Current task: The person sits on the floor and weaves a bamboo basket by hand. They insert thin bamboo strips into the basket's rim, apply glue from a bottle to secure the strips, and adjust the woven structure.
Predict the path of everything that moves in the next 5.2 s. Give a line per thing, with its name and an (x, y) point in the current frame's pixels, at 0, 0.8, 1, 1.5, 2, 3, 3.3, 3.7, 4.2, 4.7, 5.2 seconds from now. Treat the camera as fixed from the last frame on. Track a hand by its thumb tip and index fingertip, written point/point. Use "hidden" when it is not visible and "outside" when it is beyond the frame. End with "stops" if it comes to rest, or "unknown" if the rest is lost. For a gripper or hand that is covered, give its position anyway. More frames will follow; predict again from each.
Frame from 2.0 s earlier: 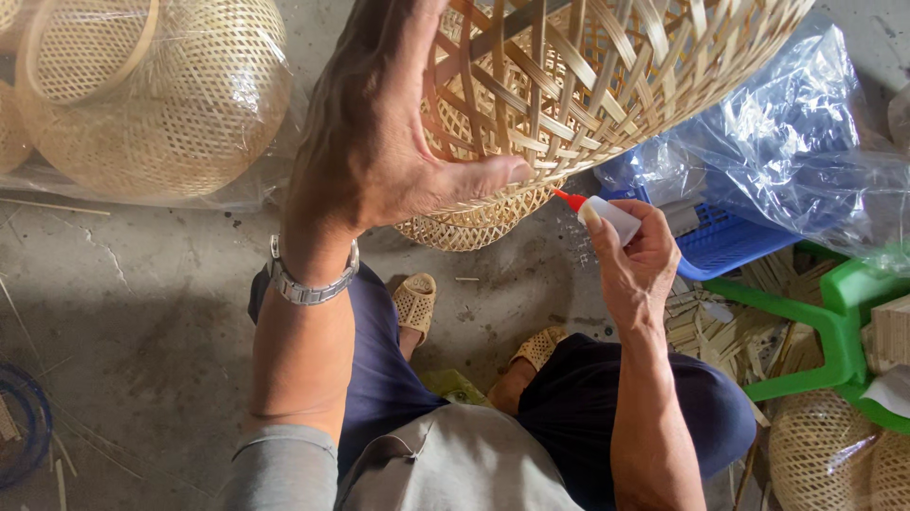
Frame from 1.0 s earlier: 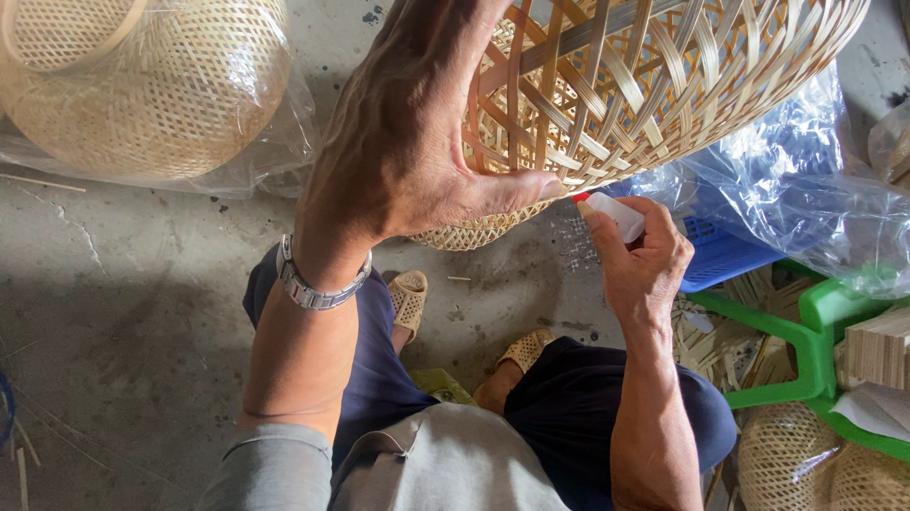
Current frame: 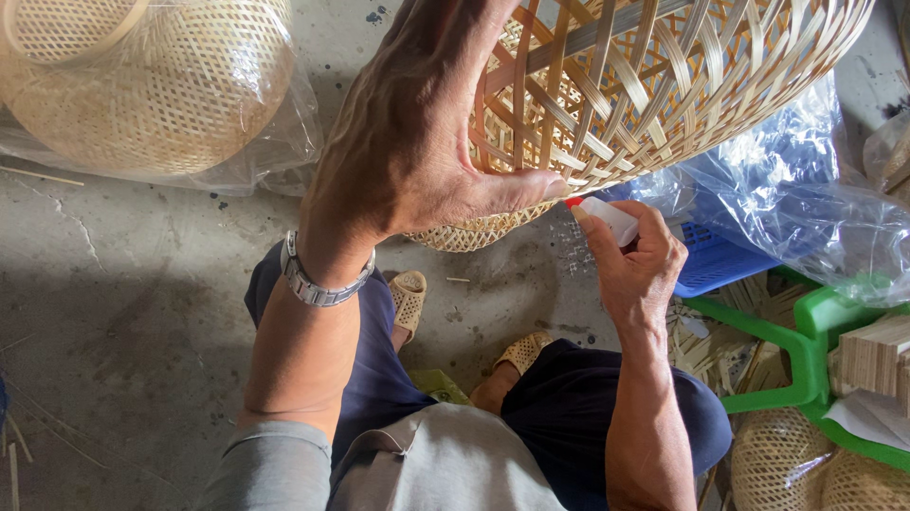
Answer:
woven bamboo basket: (651, 78) (652, 78) (652, 78) (649, 79) (648, 79) (639, 76) (640, 76) (635, 75) (484, 55) (557, 45) (545, 83)
glue bottle with red nozzle: (607, 220) (606, 219) (604, 219) (607, 217) (605, 214) (598, 218) (598, 215) (608, 211) (691, 207) (764, 196) (717, 181)
left hand: (539, 190)/outside (546, 191)/outside (552, 190)/outside (543, 188)/outside (546, 186)/outside (537, 178)/outside (536, 182)/outside (526, 173)/outside (396, 66)/outside (330, 84)/outside (390, 10)/(409, 13)
right hand: (587, 218)/(607, 209) (582, 218)/(607, 207) (581, 217)/(606, 206) (583, 214)/(606, 203) (584, 212)/(611, 202) (573, 216)/(598, 205) (574, 212)/(599, 203) (585, 207)/(609, 198) (698, 213)/(693, 193) (777, 205)/(758, 184) (734, 178)/(706, 170)

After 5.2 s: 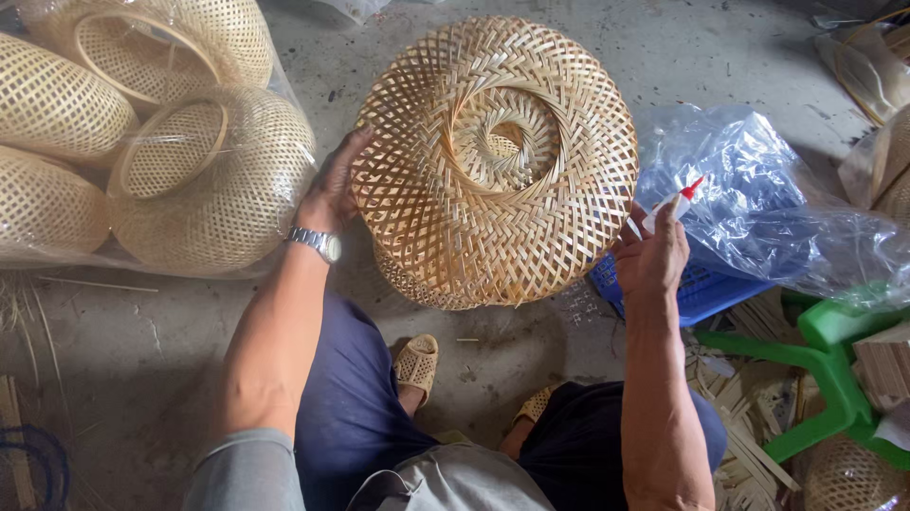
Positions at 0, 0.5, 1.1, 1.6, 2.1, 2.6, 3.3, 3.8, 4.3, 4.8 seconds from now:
woven bamboo basket: (495, 159) (486, 187) (482, 190) (481, 193) (480, 192) (482, 193) (480, 195) (478, 195) (478, 195) (510, 185)
glue bottle with red nozzle: (667, 212) (634, 238) (623, 243) (625, 247) (625, 246) (623, 250) (622, 248) (620, 249) (619, 250) (685, 230)
left hand: (367, 129)/(387, 130) (378, 144)/(392, 153) (461, 147)/(455, 143) (499, 182)/(481, 192) (500, 182)/(475, 193) (457, 138)/(419, 82) (483, 171)/(449, 108) (483, 171)/(450, 107) (401, 125)/(361, 117) (378, 132)/(385, 125)
right hand: (677, 206)/(657, 205) (637, 232)/(624, 239) (620, 237)/(609, 246) (622, 242)/(611, 249) (620, 243)/(610, 249) (618, 245)/(609, 252) (614, 244)/(609, 247) (612, 244)/(607, 247) (613, 245)/(606, 250) (691, 231)/(681, 225)

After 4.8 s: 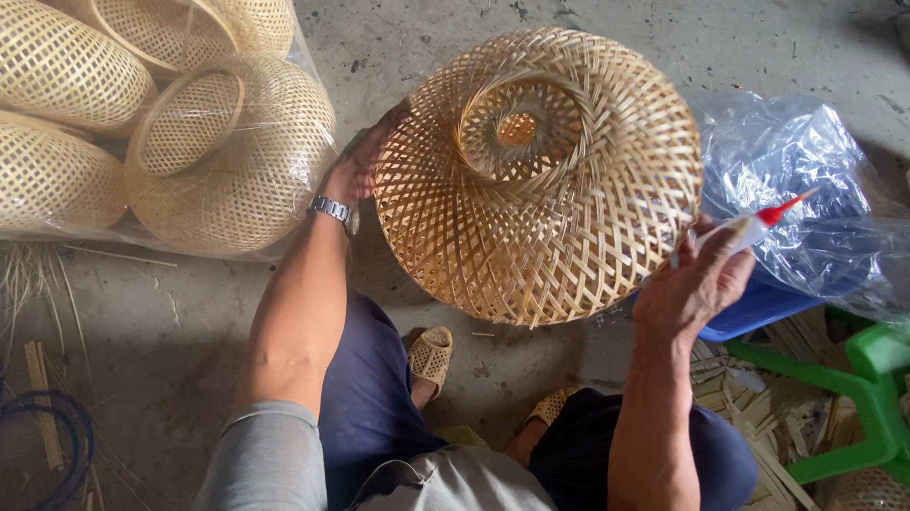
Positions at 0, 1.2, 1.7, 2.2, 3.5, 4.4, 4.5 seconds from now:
woven bamboo basket: (537, 176) (600, 161) (616, 144) (563, 155) (542, 165) (561, 166) (562, 162)
glue bottle with red nozzle: (732, 236) (800, 229) outside (734, 395) (631, 402) stops
left hand: (398, 114)/(407, 104) (420, 114)/(448, 102) (431, 134)/(433, 82) (393, 128)/(377, 91) (364, 154)/(332, 115) (374, 153)/(333, 112) (371, 153)/(329, 112)
right hand: (740, 239)/(728, 230) (818, 243)/(792, 227) outside (720, 391)/(741, 394) (656, 445)/(657, 448) (662, 386)/(666, 382) (661, 381)/(667, 376)

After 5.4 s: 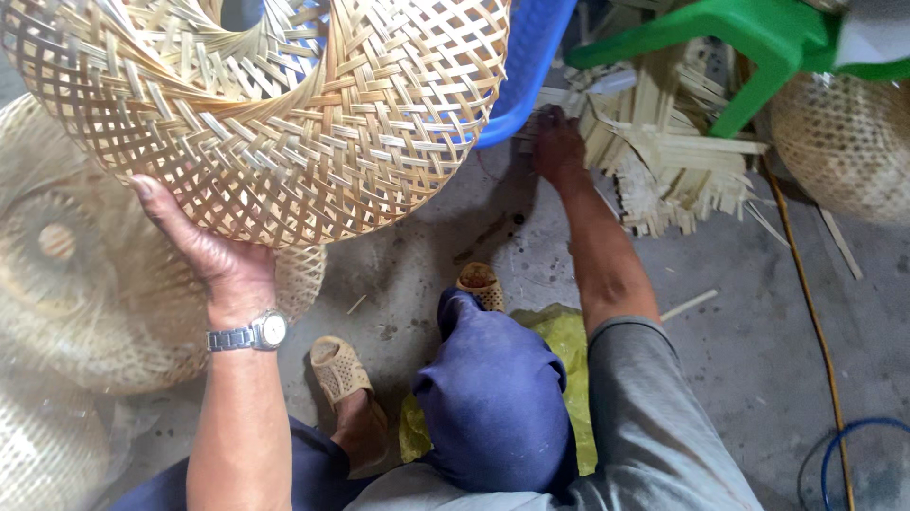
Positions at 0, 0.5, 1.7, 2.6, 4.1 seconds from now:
woven bamboo basket: (263, 92) (322, 48) (401, 41) stops
bunch of bamboo strips: (633, 168) (633, 168) (632, 151) (557, 162) (523, 210)
left hand: (128, 191)/(160, 132) (207, 100)/(234, 71) (253, 142)/(180, 118) (529, 160)/(502, 169) (512, 168)/(497, 180)
right hand: (534, 143)/(542, 110) (581, 162)/(591, 149) (654, 137)/(658, 141) (583, 170)/(570, 172) (551, 211)/(540, 222)

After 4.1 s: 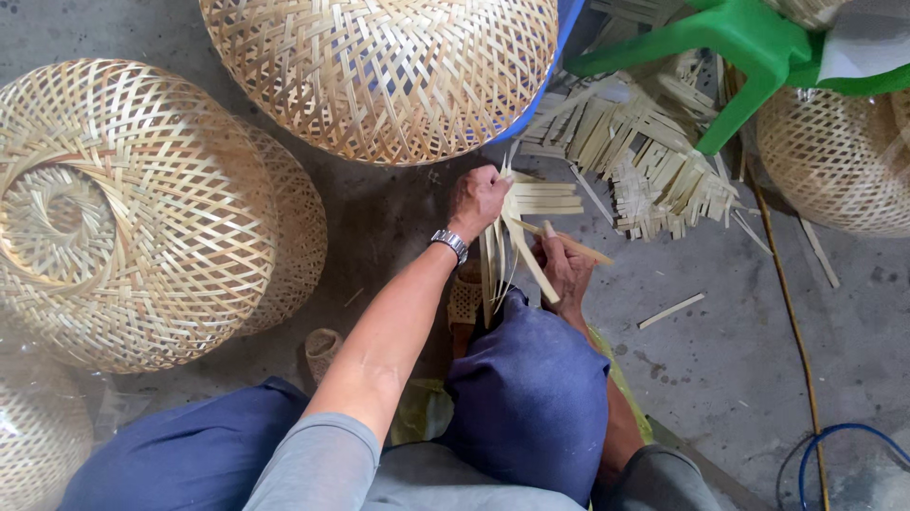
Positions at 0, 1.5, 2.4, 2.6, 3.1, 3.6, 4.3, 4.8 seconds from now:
bunch of bamboo strips: (520, 224) (420, 343) stops
thin bamboo strip: hidden hidden (326, 447) (311, 467) (132, 408) (77, 427) (256, 331) (245, 327)
left hand: (512, 179)/(496, 190) (324, 376)/(331, 356) (37, 413)/(76, 360) (170, 404)/(212, 383) outside/(19, 361) outside (239, 354)/(253, 332) (246, 337)/(254, 311)
right hand: (549, 229)/(537, 239) (379, 354)/(384, 327) (253, 406)/(276, 413) (253, 401)/(273, 406) (343, 376)/(352, 365) (376, 352)/(374, 351) (281, 348)/(292, 341) (274, 363)/(280, 352)

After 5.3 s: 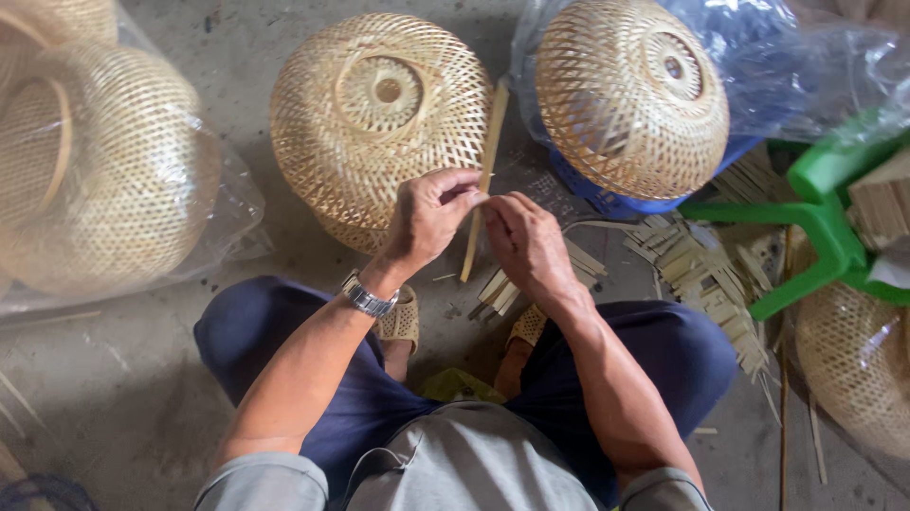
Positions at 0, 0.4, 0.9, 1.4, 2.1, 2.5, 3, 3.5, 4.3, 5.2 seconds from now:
thin bamboo strip: (485, 182) (485, 177) (427, 197) (487, 233) (519, 271) (532, 285) (532, 278) (525, 268) stops
thin bamboo sliver: hidden (500, 171) (520, 192) (473, 286) stops
left hand: (482, 195)/(482, 174) (484, 197)/(487, 190) (426, 176)/(431, 170) (468, 172)/(475, 156) (484, 186)/(490, 178) (486, 216)/(498, 203) (486, 207)/(492, 203) (480, 196)/(484, 196) (485, 192)/(491, 189) (481, 190)/(491, 189)
right hand: (490, 215)/(486, 206) (507, 203)/(504, 205) (526, 195)/(521, 200) (498, 240)/(484, 241) (504, 203)/(487, 210) (504, 206)/(490, 211) (508, 213)/(485, 207) (497, 211)/(481, 210) (507, 208)/(486, 214) (508, 215)/(484, 218)

